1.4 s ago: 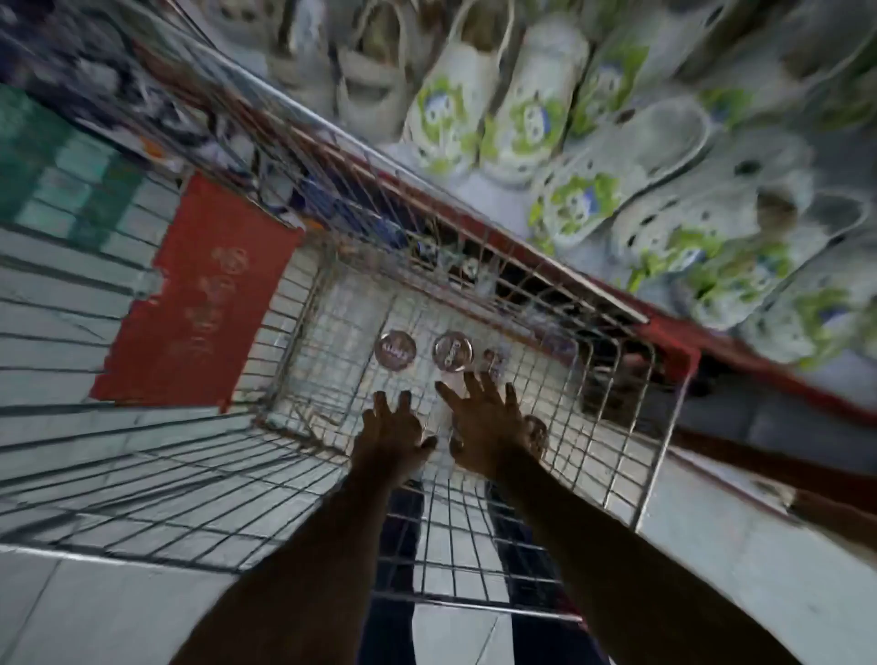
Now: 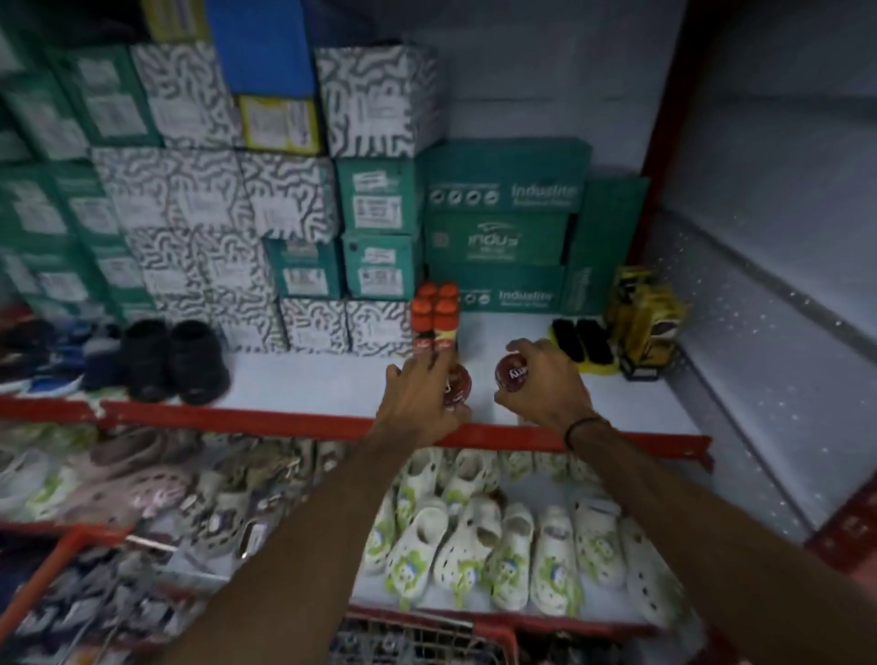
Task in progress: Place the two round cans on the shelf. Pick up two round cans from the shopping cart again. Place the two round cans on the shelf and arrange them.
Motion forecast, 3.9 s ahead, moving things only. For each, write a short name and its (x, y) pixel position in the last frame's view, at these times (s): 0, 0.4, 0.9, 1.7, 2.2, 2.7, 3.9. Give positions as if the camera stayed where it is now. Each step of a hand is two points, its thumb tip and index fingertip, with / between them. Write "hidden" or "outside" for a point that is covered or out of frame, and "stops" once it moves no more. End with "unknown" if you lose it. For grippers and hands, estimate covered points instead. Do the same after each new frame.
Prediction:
round brown polish can: (456, 384) (510, 368) (498, 331) (491, 336) stops
round brown polish can: (513, 372) (533, 372) (525, 335) stops
round brown polish can: outside outside outside outside outside hidden (481, 391)
round brown polish can: outside outside outside outside outside hidden (521, 392)
left hand: (460, 415)/(452, 364) (504, 385)/(514, 376) (499, 353)/(500, 325) (417, 425)/(418, 416) outside outside (491, 401)/(482, 386)
right hand: (496, 400)/(510, 356) (531, 377)/(532, 379) (526, 356)/(515, 334) (447, 397)/(446, 382) outside outside (515, 403)/(528, 386)

